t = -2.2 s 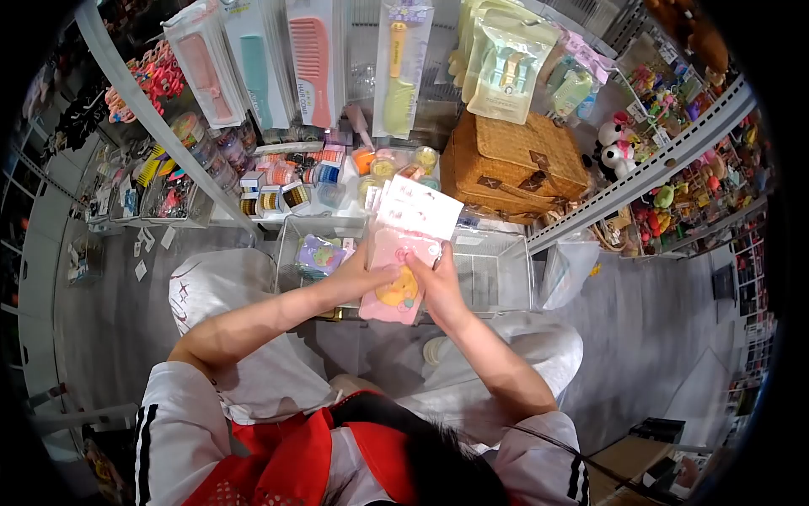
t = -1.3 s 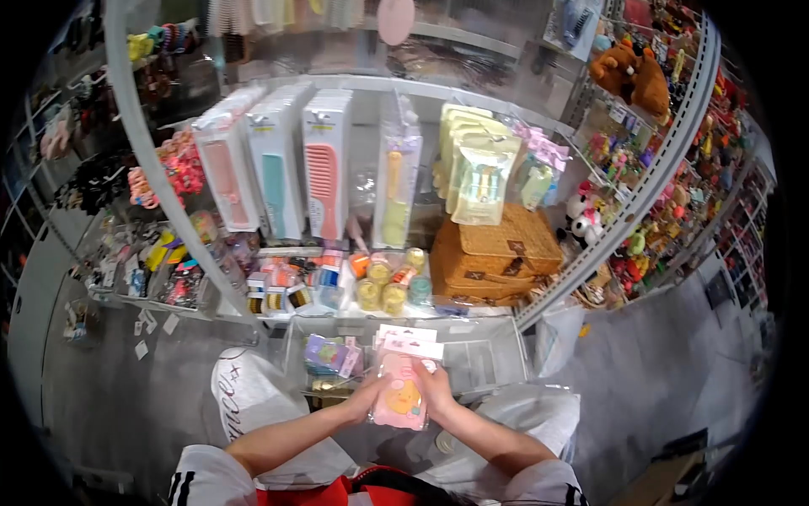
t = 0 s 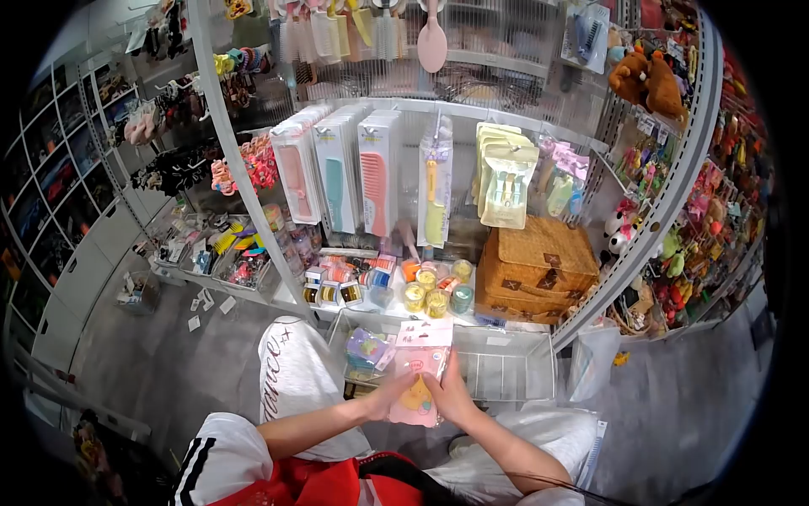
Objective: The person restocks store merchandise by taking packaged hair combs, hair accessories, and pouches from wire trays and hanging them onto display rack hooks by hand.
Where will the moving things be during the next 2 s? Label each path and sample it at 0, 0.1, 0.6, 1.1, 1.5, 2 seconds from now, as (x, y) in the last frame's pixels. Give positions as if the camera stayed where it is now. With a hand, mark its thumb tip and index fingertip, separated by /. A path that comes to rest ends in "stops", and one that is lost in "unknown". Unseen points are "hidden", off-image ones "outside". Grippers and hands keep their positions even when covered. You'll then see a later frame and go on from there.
pink packet with yellow duck: (418, 382) (425, 387) (469, 365) (446, 329) (476, 359) (629, 313)
left hand: (416, 375)/(431, 377) (414, 376)/(434, 380) (462, 365)/(466, 351) (443, 338)/(437, 336) (478, 353)/(462, 356) (631, 304)/(615, 315)
right hand: (428, 375)/(450, 344) (436, 379)/(453, 352) (475, 366)/(478, 362) (450, 333)/(456, 328) (500, 376)/(491, 371) (665, 248)/(649, 263)

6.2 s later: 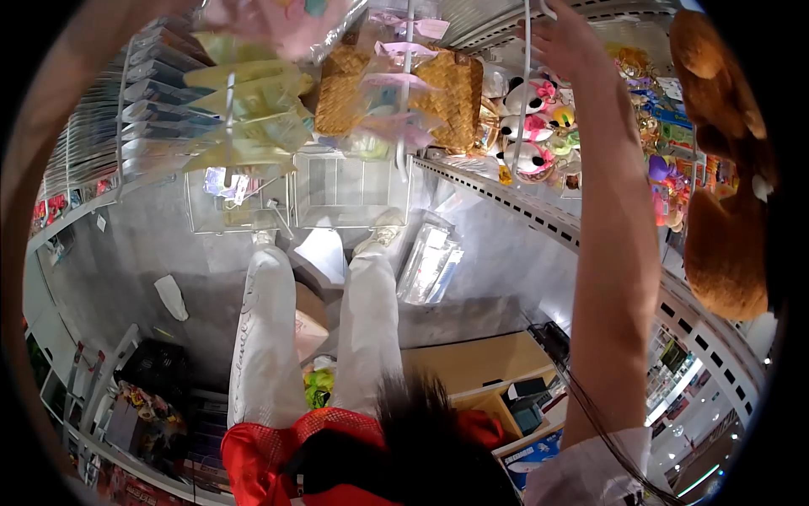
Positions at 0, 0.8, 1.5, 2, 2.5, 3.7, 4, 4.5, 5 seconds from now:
pink packet with yellow duck: (288, 20) (362, 263) (333, 340) (354, 224) (243, 285) (300, 258) (341, 214) (353, 277) (484, 268)
hook of packaged pastel bottles: (402, 86) (402, 86) (409, 55) (399, 37) (370, 62) (379, 50) (365, 30) (342, 86) (342, 86)
left hand: outside (338, 268)/(330, 216) (347, 357)/(351, 272) (392, 261)/(395, 175) (277, 305)/(264, 234) (332, 289)/(342, 203) (350, 254)/(357, 177) (347, 292)/(340, 239) (358, 269)/(360, 253)
right hand: (539, 9)/(524, 15) (527, 111)/(521, 93) outside outside outside outside outside (527, 136)/(485, 120) (523, 223)/(514, 217)

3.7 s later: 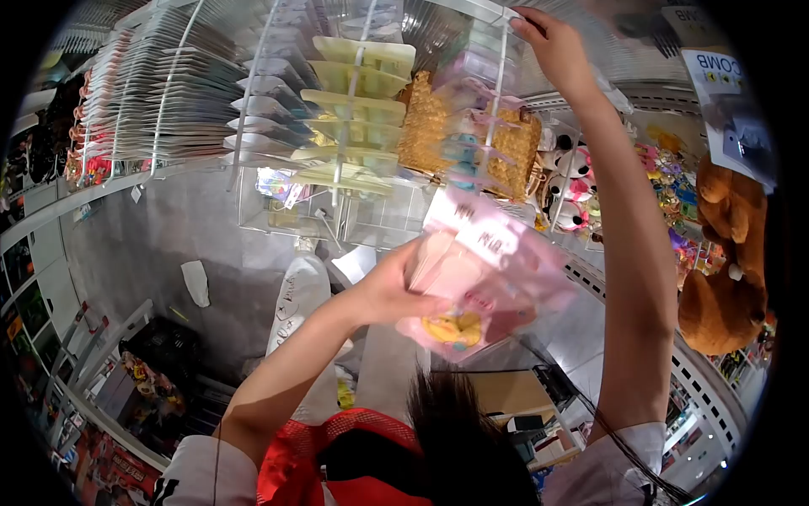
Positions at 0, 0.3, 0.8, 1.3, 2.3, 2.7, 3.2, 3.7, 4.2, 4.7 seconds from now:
pink packet with yellow duck: (480, 288) (510, 266) (478, 303) (546, 306) (568, 106) (589, 136) stops
pink packet with yellow duck: hidden hidden hidden (454, 293) (506, 273) (544, 260) (528, 257) (531, 241) (554, 135) (555, 125)
pink packet with white bunny: hidden hidden hidden hidden hidden (478, 242) (423, 283) (445, 289) (461, 289) (504, 275)
hook of packaged pastel bottles: (483, 114) (474, 92) (480, 156) stops
left hand: (445, 309)/(455, 243) (468, 285)/(472, 226) (446, 312)/(439, 269) (447, 295)/(444, 281) (489, 286)/(487, 256) (488, 253)/(491, 244) (408, 270)/(408, 267) (428, 283)/(430, 279) (451, 294)/(449, 267) (461, 262)/(459, 255)
right hand: (516, 8)/(514, 1) (506, 3)/outside (594, 223)/(566, 203) (567, 275)/(562, 269) (601, 134)/(595, 129) (594, 240)/(587, 232) (560, 245)/(557, 243) (560, 235)/(556, 235) (585, 137)/(584, 136) (562, 257)/(551, 241)

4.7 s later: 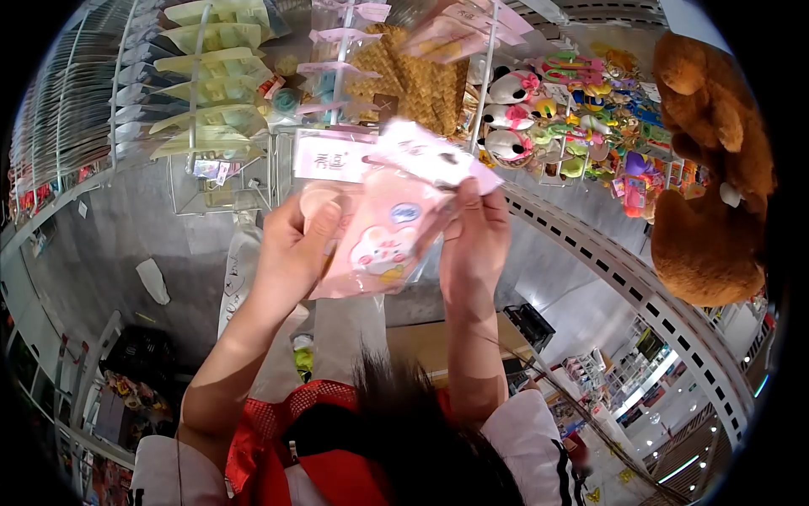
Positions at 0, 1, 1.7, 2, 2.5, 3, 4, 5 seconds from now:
pink packet with white bunny: (404, 215) (441, 153) (463, 43) (463, 43) (463, 43) hidden hidden hidden
pink packet with yellow duck: (329, 190) (338, 235) (367, 217) (440, 212) (453, 118) (471, 65) hidden hidden
pink packet with yellow duck: hidden (259, 164) (304, 181) (289, 192) (337, 226) (419, 225) (483, 36) (444, 13)
left hand: (341, 206)/(344, 199) (303, 226)/(301, 205) (337, 209)/(337, 198) (270, 182)/(279, 174) (296, 208)/(310, 222) (424, 189)/(418, 208) (464, 22)/(445, 14) (407, 148)/(408, 123)
right hand: (480, 185)/(465, 167) (491, 131)/(481, 133) (441, 183)/(431, 169) (495, 192)/(487, 188) (495, 102)/(486, 99) (487, 201)/(481, 189) (507, 47)/(498, 42) (521, 88)/(481, 69)

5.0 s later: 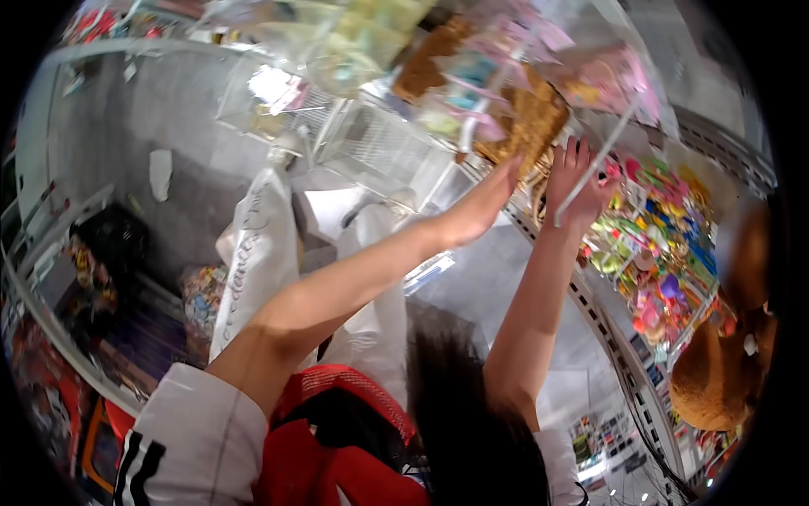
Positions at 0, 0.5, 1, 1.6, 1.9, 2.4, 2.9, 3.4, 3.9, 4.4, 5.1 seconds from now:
purple packet with green cartoon: (276, 87) (276, 87) (276, 87) (276, 87) (276, 85) (266, 112) (276, 155) (303, 179) (299, 166) (287, 167) (249, 151)
light green packet: hidden hidden hidden hidden hidden (235, 124) (235, 124) (278, 86) (275, 86) (275, 87) (223, 137)
left hand: (510, 174)/(511, 151) (287, 216)/(308, 212) (182, 251)/(204, 244) (224, 142)/(224, 132) (219, 109)/(221, 96) (210, 141)/(209, 120) (251, 147)/(253, 139) (259, 97)/(275, 75) (264, 107)/(264, 79) (270, 106)/(270, 79) (229, 140)/(250, 137)
right hand: (619, 175)/(590, 139) (440, 233)/(419, 209) (356, 262)/(337, 250) (263, 118)/(278, 98) (272, 108)/(285, 82) (266, 142)/(274, 109) (277, 184)/(284, 176) (317, 186)/(316, 185) (307, 182)/(309, 178) (301, 173)/(295, 167) (264, 170)/(243, 168)

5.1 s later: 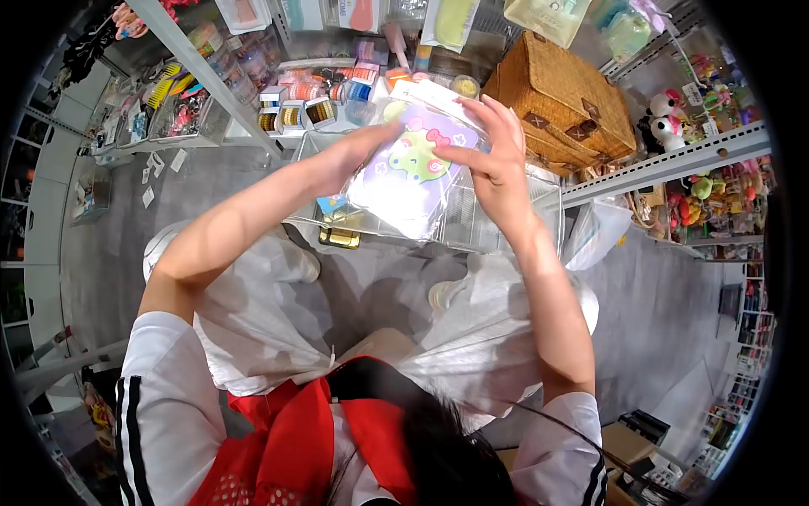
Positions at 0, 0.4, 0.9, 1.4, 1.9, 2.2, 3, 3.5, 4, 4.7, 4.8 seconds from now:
purple packet with green cartoon: (412, 164) (413, 170) (246, 75) (177, 73) (205, 46) (243, 71) (400, 98) (389, 68) (367, 64) (350, 78) (345, 77)
light green packet: (393, 111) (376, 130) (260, 84) (181, 82) (210, 63) (249, 108) hidden hidden hidden hidden hidden
stack of blue cartoon packets: (332, 204) (332, 204) (332, 204) (333, 177) (340, 162) (360, 171) (449, 85) (437, 83) (418, 98) (398, 124) (395, 126)
left hand: (399, 123)/(416, 137) (409, 145)/(411, 139) (225, 52)/(243, 49) (188, 70)/(208, 60) (218, 60)/(238, 56) (240, 58)/(219, 51) (403, 89)/(416, 97) (416, 97)/(427, 106) (402, 107)/(397, 102) (388, 125)/(377, 116) (384, 119)/(379, 117)
right hand: (475, 155)/(446, 149) (454, 139)/(446, 122) (395, 166)/(396, 168) (351, 182)/(358, 184) (327, 170)/(349, 169) (362, 175)/(380, 176) (495, 84)/(468, 81) (501, 90)/(476, 86) (476, 105)/(448, 102) (444, 134)/(428, 131) (445, 134)/(429, 130)

